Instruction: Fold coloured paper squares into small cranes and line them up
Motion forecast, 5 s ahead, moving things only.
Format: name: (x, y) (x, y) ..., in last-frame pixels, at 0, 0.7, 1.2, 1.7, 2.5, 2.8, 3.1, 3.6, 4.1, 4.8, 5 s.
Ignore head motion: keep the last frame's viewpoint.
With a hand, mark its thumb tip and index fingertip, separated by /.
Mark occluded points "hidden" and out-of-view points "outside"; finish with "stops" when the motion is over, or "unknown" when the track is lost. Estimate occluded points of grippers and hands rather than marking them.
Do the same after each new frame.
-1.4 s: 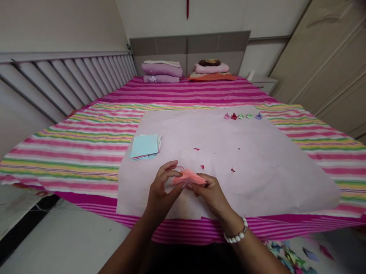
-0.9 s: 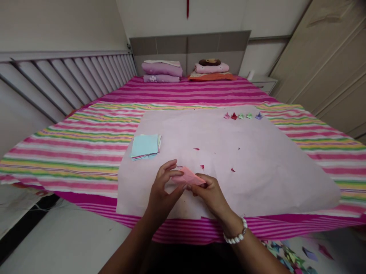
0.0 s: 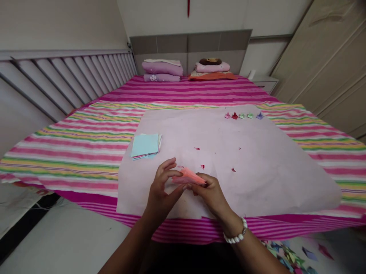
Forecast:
salmon-pink origami paper: (189, 177) (188, 177) (185, 178) (185, 180) (188, 178) (187, 180) (187, 181) (187, 189) (185, 182) (185, 180) (188, 186)
left hand: (184, 185)/(181, 176) (185, 186)/(184, 174) (183, 182)/(186, 180) (175, 186)/(188, 182) (184, 186)/(183, 177) (183, 185)/(185, 178) (184, 186)/(186, 181) (184, 189)/(182, 191) (181, 181)/(182, 172) (185, 184)/(185, 182) (183, 186)/(184, 185)
right hand: (187, 184)/(190, 186) (184, 186)/(189, 188) (188, 182)/(189, 187) (197, 178)/(192, 188) (190, 182)/(196, 177) (190, 185)/(189, 176) (189, 185)/(187, 184) (187, 188)/(187, 192) (192, 181)/(193, 184) stops

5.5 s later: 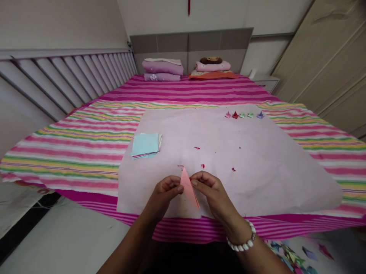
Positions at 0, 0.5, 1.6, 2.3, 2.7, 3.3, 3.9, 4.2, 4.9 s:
salmon-pink origami paper: (189, 186) (190, 185) (190, 185) (188, 177) (189, 182) stops
left hand: (183, 187)/(183, 184) (186, 185)/(181, 185) (182, 182)/(183, 181) (183, 182)/(185, 183) (187, 184)/(188, 182) (182, 186)/(186, 184) (188, 186)/(182, 175) (186, 183)/(178, 169) (185, 185)/(182, 185)
right hand: (191, 180)/(191, 182) (188, 184)/(189, 184) (193, 180)/(192, 178) (192, 179)/(191, 181) (191, 182)/(191, 171) (194, 186)/(193, 184) (188, 186)/(190, 181) (188, 187)/(192, 171) (194, 183)/(195, 183)

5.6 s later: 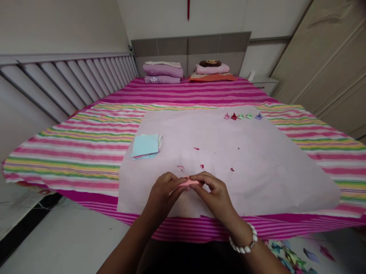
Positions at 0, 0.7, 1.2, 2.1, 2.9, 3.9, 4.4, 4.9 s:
salmon-pink origami paper: (189, 183) (186, 187) (186, 180) (189, 186) (189, 187) (188, 183) (186, 191) (188, 185)
left hand: (184, 186)/(188, 179) (185, 187)/(179, 192) (188, 186)/(189, 181) (184, 185)/(187, 183) (186, 185)/(185, 177) (187, 184)/(183, 173) (186, 181)/(184, 193) (186, 180)/(185, 186)
right hand: (192, 183)/(189, 179) (189, 187)/(195, 192) (194, 182)/(198, 185) (191, 182)/(189, 183) (192, 183)/(187, 180) (186, 190)/(190, 184) (188, 186)/(192, 191) (189, 186)/(194, 183)

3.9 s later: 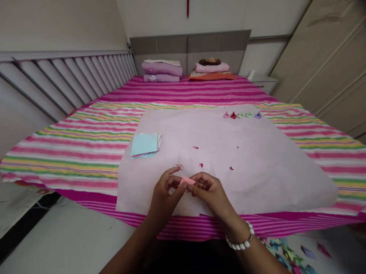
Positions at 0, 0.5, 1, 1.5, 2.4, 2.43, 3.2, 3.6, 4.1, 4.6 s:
salmon-pink origami paper: (187, 182) (185, 190) (187, 184) (187, 183) (189, 184) (189, 184) (187, 181) stops
left hand: (186, 183)/(182, 172) (185, 180)/(183, 192) (185, 179)/(184, 185) (187, 184)/(180, 183) (189, 186)/(189, 184) (189, 186)/(189, 184) (190, 187)/(185, 189) (190, 188)/(184, 182) (185, 183)/(183, 176) (187, 187)/(188, 178)
right hand: (185, 188)/(189, 183) (187, 184)/(191, 190) (188, 185)/(193, 182) (190, 185)/(191, 179) (189, 184)/(193, 183) (189, 184)/(193, 183) (191, 186)/(192, 186) (189, 186)/(193, 181) (190, 185)/(198, 183) (188, 186)/(195, 181)

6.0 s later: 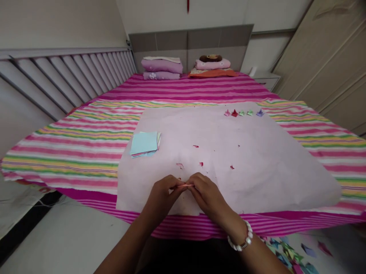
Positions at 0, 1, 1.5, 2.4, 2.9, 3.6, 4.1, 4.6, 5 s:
salmon-pink origami paper: (185, 185) (187, 180) (190, 174) (188, 168) stops
left hand: (187, 185)/(186, 188) (182, 177)/(182, 177) (185, 173)/(187, 174) (185, 169)/(185, 169) (183, 172)/(186, 171) (185, 171)/(188, 171) (186, 171)/(189, 172) (187, 172)/(188, 170) (185, 168)/(188, 169)
right hand: (189, 185)/(183, 188) (190, 178)/(196, 184) (192, 169)/(195, 178) (192, 169)/(191, 171) (196, 169)/(192, 171) (192, 170)/(190, 172) (191, 170)/(188, 172) (192, 171)/(187, 169) (193, 172)/(188, 168)

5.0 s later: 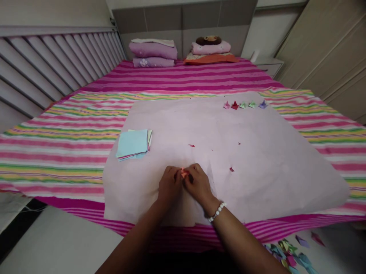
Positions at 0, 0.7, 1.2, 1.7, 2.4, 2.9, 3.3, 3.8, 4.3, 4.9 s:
left hand: (179, 171)/(182, 171) (182, 173)/(186, 170) (182, 173)/(186, 171) (179, 173)/(185, 171) (182, 174)/(187, 173) (182, 174)/(185, 175) (179, 175)/(182, 170) (180, 174)/(184, 169) (180, 173)/(183, 163) (181, 172)/(184, 170)
right hand: (188, 175)/(182, 171) (188, 174)/(183, 171) (188, 173)/(184, 174) (187, 173)/(183, 175) (188, 173)/(183, 175) (188, 174)/(184, 172) (190, 175)/(184, 172) (194, 175)/(186, 176) stops

